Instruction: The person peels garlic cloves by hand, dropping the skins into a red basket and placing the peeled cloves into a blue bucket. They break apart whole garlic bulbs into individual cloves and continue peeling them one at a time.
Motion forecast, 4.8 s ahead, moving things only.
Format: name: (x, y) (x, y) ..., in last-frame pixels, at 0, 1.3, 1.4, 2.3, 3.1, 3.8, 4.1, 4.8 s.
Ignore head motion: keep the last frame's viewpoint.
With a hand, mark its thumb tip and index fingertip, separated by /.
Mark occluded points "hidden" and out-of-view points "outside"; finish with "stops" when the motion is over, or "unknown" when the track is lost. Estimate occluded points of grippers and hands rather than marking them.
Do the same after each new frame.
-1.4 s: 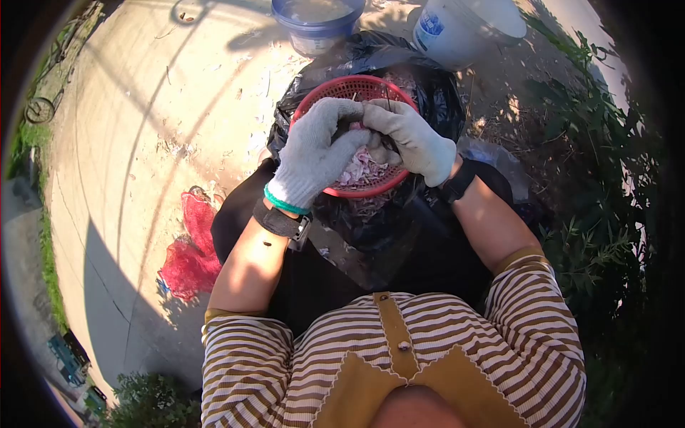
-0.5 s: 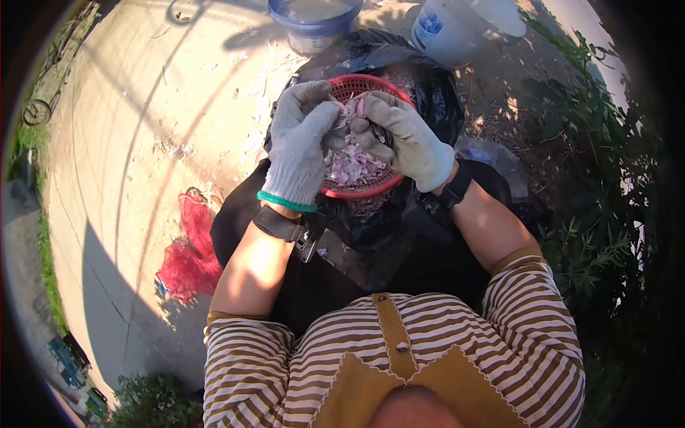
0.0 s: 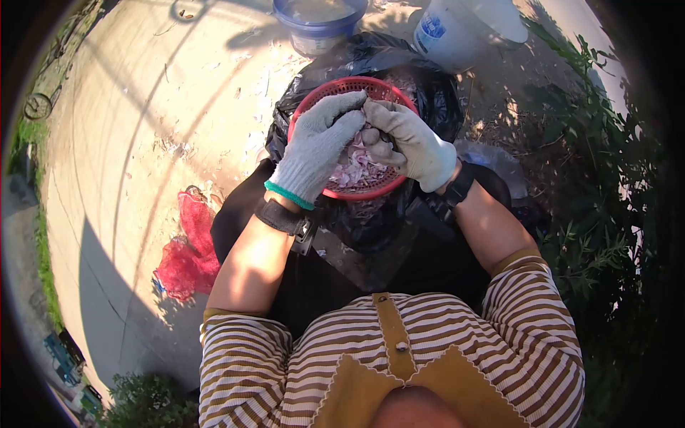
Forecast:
small dark knife: hidden (358, 126) (357, 131) (363, 130) (357, 121) (366, 110) (370, 104) (398, 94)
garlic clove: (364, 108) (350, 116) (352, 120) (361, 130) (347, 119) (340, 116) (341, 109) (352, 103)
left hand: (359, 116)/(362, 102) (344, 113)/(346, 117) (345, 119)/(347, 117) (355, 133)/(363, 125) (341, 107)/(341, 110) (339, 99)/(346, 98) (329, 93)/(334, 97) (340, 105)/(340, 95)
right hand: (370, 107)/(365, 122) (365, 138)/(361, 120) (365, 143)/(364, 128) (375, 136)/(364, 139) (356, 132)/(362, 125) (373, 98)/(369, 109) (339, 117)/(339, 118) (364, 98)/(357, 101)

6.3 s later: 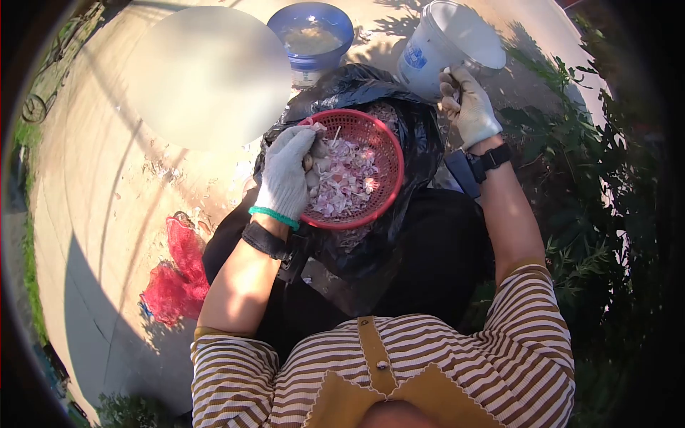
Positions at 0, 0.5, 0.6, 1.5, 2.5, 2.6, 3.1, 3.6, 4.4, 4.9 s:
small dark knife: (458, 94) (389, 129) (351, 147) hidden hidden (335, 146) (337, 153) (336, 166) (344, 165) hidden
pink-skinned garlic clove: (316, 128) (318, 124) (311, 123) (338, 109) (313, 127) (318, 133) (327, 141) (326, 155) (330, 150) (320, 146)
left hand: (308, 130)/(318, 131) (319, 133)/(328, 127) (312, 135)/(316, 120) (325, 125)/(337, 108) (309, 130)/(313, 126) (316, 136)/(318, 128) (319, 138)/(327, 140) (315, 143)/(333, 159) (321, 153)/(340, 148) (319, 152)/(326, 140)
right hand: (455, 68)/(449, 70) (364, 135)/(364, 137) (332, 158)/(335, 159) (340, 136)/(331, 143) (341, 152)/(338, 148) (337, 159)/(336, 150) (346, 161)/(338, 151) (344, 177)/(331, 174) (351, 168)/(340, 170) (353, 147)/(348, 149)

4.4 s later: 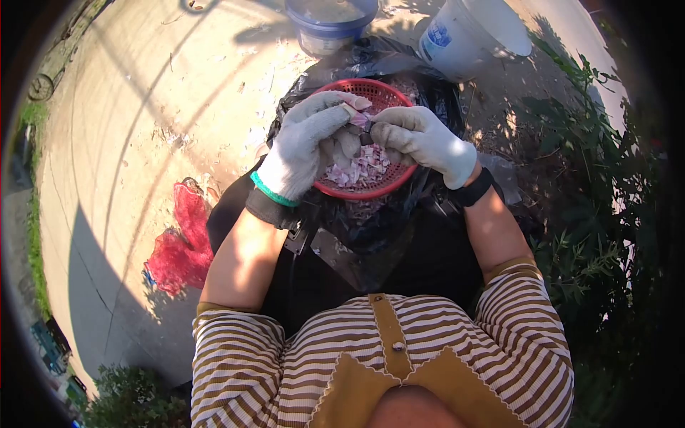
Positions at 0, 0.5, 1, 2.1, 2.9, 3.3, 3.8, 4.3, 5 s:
small dark knife: (369, 127) hidden hidden hidden (389, 104) (404, 89) (387, 102) (397, 100) (398, 98)
left hand: (347, 110)/(366, 108) (344, 111)/(350, 101) (346, 122)/(351, 105) (360, 125)/(365, 113) (361, 117)/(362, 114) (362, 121)/(359, 107) (360, 129)/(355, 129) (351, 119)/(360, 128) (375, 128)/(368, 90)
right hand: (377, 130)/(364, 133) (380, 108)/(373, 113) (370, 133)/(368, 132) (372, 121)/(368, 132) (361, 113)/(357, 120) (378, 95)/(369, 102) (363, 107)/(365, 112) (373, 98)/(360, 105) (383, 93)/(372, 113)

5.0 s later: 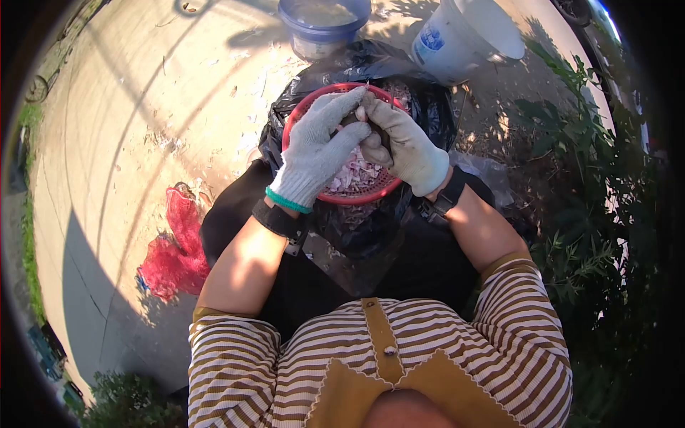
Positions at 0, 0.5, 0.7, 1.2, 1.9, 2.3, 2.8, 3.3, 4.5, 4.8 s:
small dark knife: (391, 104) (392, 102) (388, 99) (374, 100) (354, 101) (361, 111) (362, 126) (362, 140) (360, 128) (372, 122)
pink-skinned garlic clove: (361, 112) (349, 108) (347, 110) (342, 116) (342, 109) (336, 114) (346, 130) (349, 140) (346, 125) (339, 122)
left hand: (367, 133)/(361, 96) (348, 111)/(356, 106) (346, 111)/(347, 99) (344, 118)/(353, 122) (346, 120)/(342, 104) (338, 120)/(343, 115) (347, 137)/(348, 125) (349, 146)/(354, 139) (353, 133)/(360, 122) (344, 130)/(347, 115)
right hand: (376, 98)/(364, 119) (358, 102)/(354, 112) (357, 99)/(350, 109) (373, 111)/(361, 124) (349, 107)/(338, 113) (367, 115)/(359, 119) (369, 135)/(367, 128) (372, 147)/(364, 144) (369, 134)/(362, 139) (382, 128)/(376, 131)

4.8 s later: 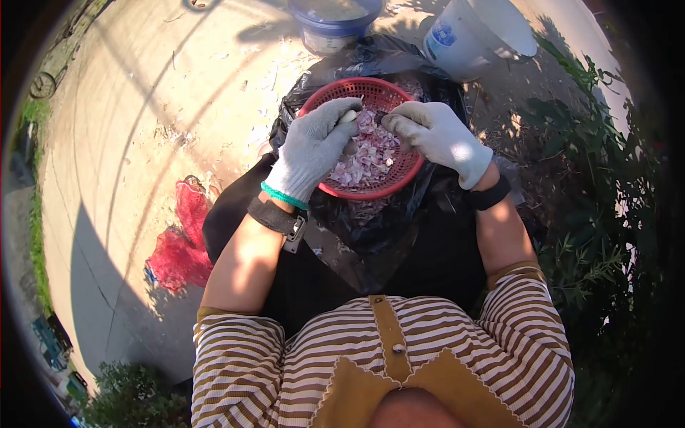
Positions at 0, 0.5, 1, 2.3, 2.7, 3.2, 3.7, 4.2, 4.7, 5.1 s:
small dark knife: (383, 117) (369, 122) (386, 124) (377, 134) (383, 136) (396, 99) (392, 103) (438, 56) (388, 98) (410, 93)
pink-skinned garlic clove: (349, 117) (354, 119) (350, 117) (365, 135) (374, 137) (350, 106) hidden hidden hidden hidden
left hand: (354, 125)/(358, 109) (361, 125)/(364, 112) (357, 123)/(360, 110) (363, 141)/(374, 115) (369, 140)/(382, 131) (342, 102)/(367, 106) (344, 94)/(378, 101) (272, 78)/(305, 80) (259, 79)/(298, 77) (272, 76)/(309, 82)
right hand: (393, 123)/(387, 125) (381, 123)/(380, 134) (392, 127)/(396, 130) (388, 139)/(394, 141) (397, 138)/(393, 149) (379, 113)/(380, 103) (370, 116)/(368, 103) (421, 64)/(426, 67) (382, 102)/(389, 102) (446, 77)/(455, 78)

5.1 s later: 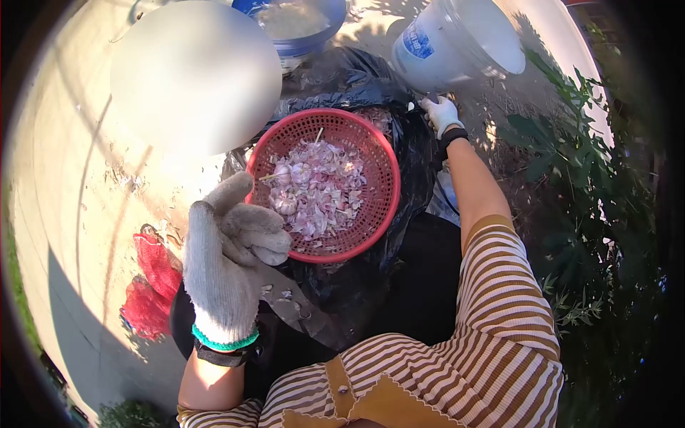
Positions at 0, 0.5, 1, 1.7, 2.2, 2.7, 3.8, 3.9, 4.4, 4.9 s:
small dark knife: (380, 127) (411, 118) (437, 112) (412, 145) (462, 130) (522, 114) (319, 186) hidden hidden hidden
black plastic bag: (405, 126) (379, 105) (415, 129) (409, 136) (397, 130) (395, 125) (395, 125) (395, 125) (395, 125) (395, 135)
left hand: (188, 202)/(246, 180) (235, 174)/(273, 175) (256, 174)/(293, 172) (280, 171)/(303, 175) (297, 163)/(307, 173) (302, 175)/(319, 177) (165, 195)/(215, 171) (157, 199)/(211, 175) (160, 193)/(212, 165) (179, 181)/(225, 161)
right hand: (422, 101)/(430, 99) (396, 113)/(406, 114) (431, 116)/(430, 117) (411, 153)/(414, 150) (403, 147)/(407, 142) (509, 104)/(508, 104) (323, 195)/(326, 183) (322, 186)/(327, 179) (374, 171)/(379, 170) (377, 165)/(385, 152)

